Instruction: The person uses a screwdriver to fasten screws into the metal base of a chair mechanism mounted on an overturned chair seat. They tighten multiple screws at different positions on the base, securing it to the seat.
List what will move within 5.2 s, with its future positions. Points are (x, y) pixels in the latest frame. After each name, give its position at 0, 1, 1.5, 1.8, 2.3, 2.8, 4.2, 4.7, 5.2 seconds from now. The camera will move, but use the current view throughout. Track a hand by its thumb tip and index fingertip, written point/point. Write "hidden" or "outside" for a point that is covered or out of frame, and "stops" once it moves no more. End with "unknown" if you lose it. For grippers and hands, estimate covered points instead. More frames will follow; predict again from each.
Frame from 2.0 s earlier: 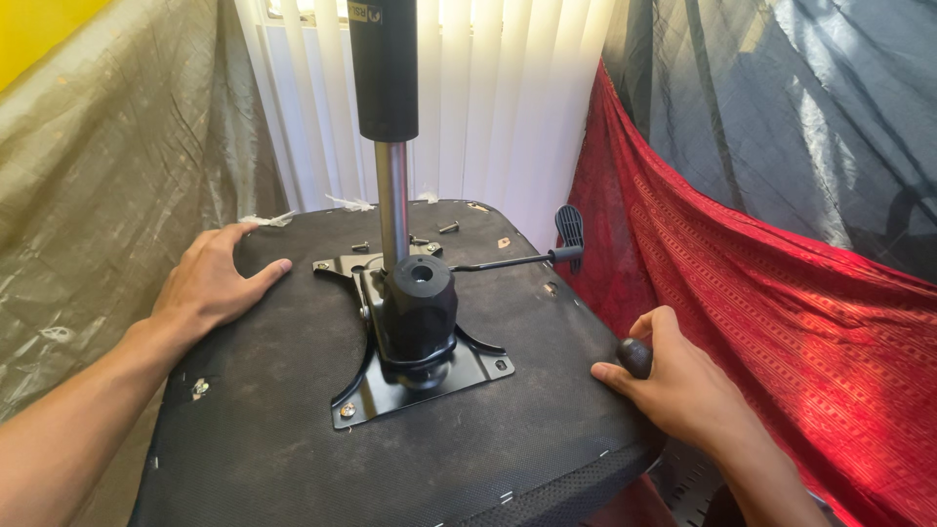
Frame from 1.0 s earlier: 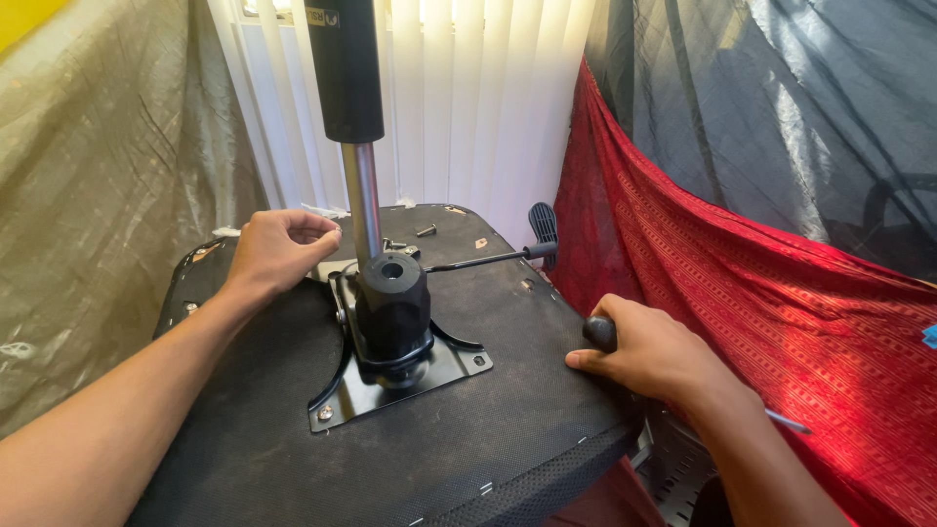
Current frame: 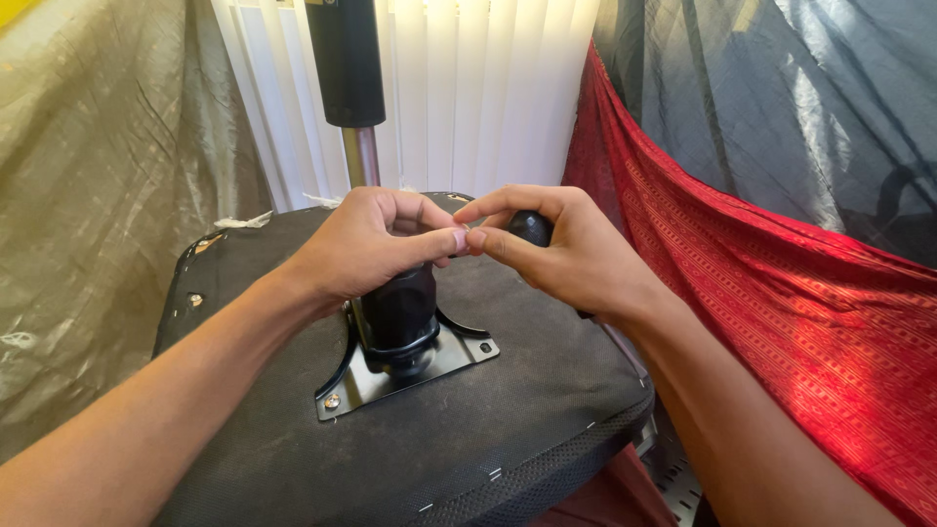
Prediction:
black-handled screwdriver: (536, 234) (580, 339) (585, 341) (523, 314) (525, 321) (548, 278) (548, 238) (542, 240) (533, 253)
small silver screw: (463, 231) (483, 350) (485, 351) (494, 354) (496, 352) (499, 351) stops
left hand: (460, 241)/(458, 243) (371, 189)/(436, 282) (385, 192)/(448, 280) (396, 194)/(455, 278) (413, 198)/(463, 277) (411, 195)/(463, 276) (425, 195)/(473, 274) stops
right hand: (464, 240)/(455, 228) (489, 342)/(484, 341) (495, 349)/(482, 347) (494, 354)/(491, 349) (492, 362)/(515, 347) (470, 215)/(473, 208) (600, 138)/(562, 141) (567, 145)/(563, 142) (540, 163)/(553, 160)

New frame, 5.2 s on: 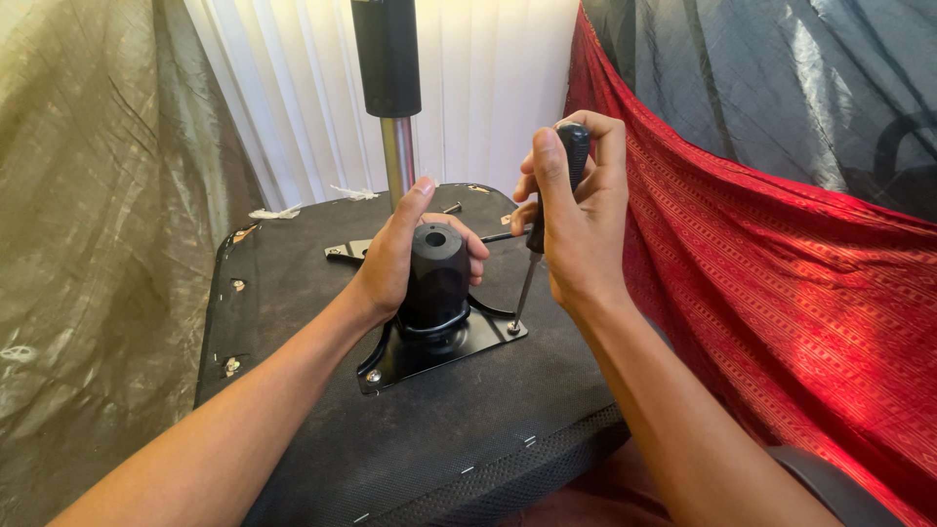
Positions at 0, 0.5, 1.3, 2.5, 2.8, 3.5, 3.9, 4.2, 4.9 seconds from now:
black-handled screwdriver: (539, 231) (533, 230) (518, 234) (520, 229) (511, 240) (512, 241) (515, 232) stops
right hand: (543, 137)/(555, 134) (564, 133)/(521, 147) (523, 140)/(504, 167) (551, 126)/(490, 158) (478, 163)/(498, 170) (477, 168)/(504, 169) (545, 130)/(481, 171) (496, 152)/(499, 171) (495, 148)/(494, 167)

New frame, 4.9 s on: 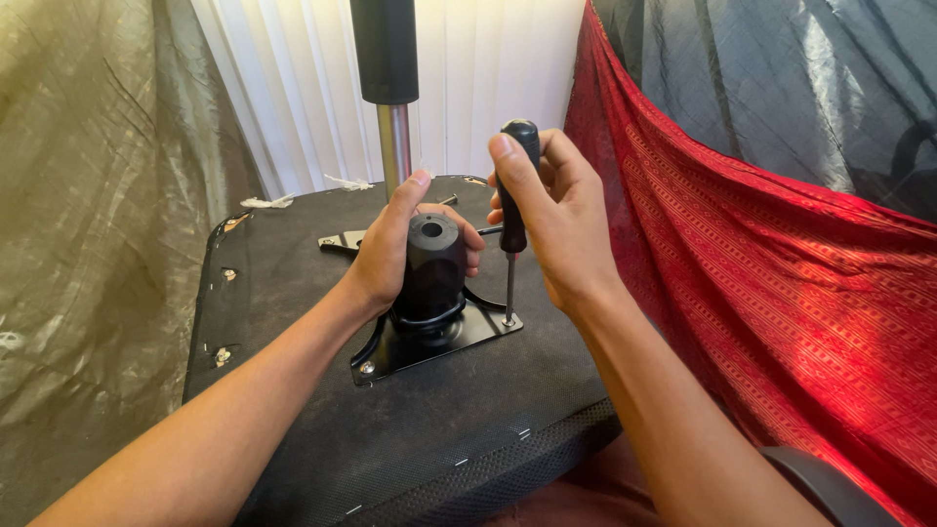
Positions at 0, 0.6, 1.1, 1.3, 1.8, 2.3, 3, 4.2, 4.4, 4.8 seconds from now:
black-handled screwdriver: (514, 225) (518, 220) (527, 223) (517, 222) (538, 227) (533, 235) (525, 227) (528, 223) (533, 231) (529, 224)
right hand: (502, 139)/(500, 159) (542, 133)/(501, 152) (541, 132)/(501, 154) (524, 140)/(498, 164) (553, 125)/(518, 154) (502, 153)/(531, 166) (520, 141)/(521, 158) (560, 124)/(507, 154) (518, 151)/(531, 165) (570, 131)/(506, 151)

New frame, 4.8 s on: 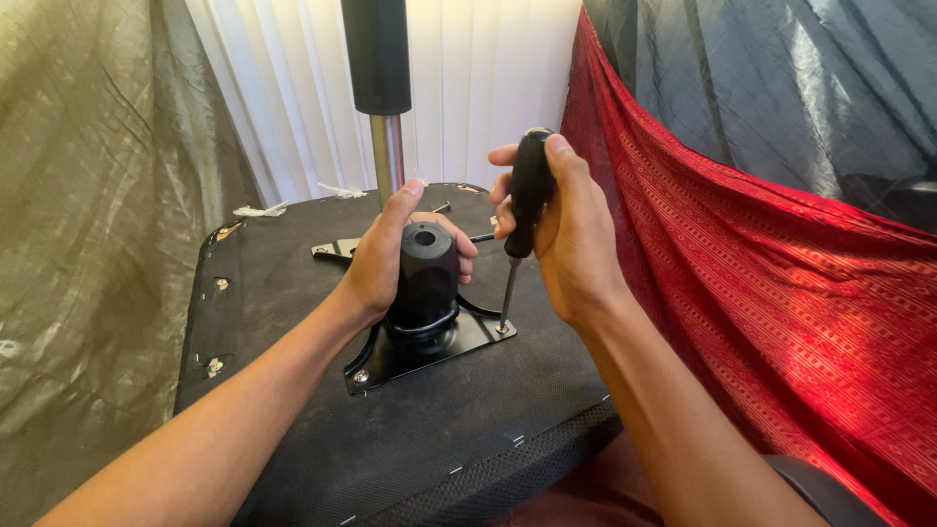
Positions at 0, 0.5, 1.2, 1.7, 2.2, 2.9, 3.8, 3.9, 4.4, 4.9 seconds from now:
right hand: (563, 138)/(499, 158) (522, 149)/(520, 176) (514, 139)/(523, 156) (554, 122)/(531, 156) (560, 122)/(508, 151) (558, 131)/(503, 150) (520, 146)/(491, 169) (525, 137)/(506, 171) (585, 114)/(528, 164) (532, 107)/(508, 154)

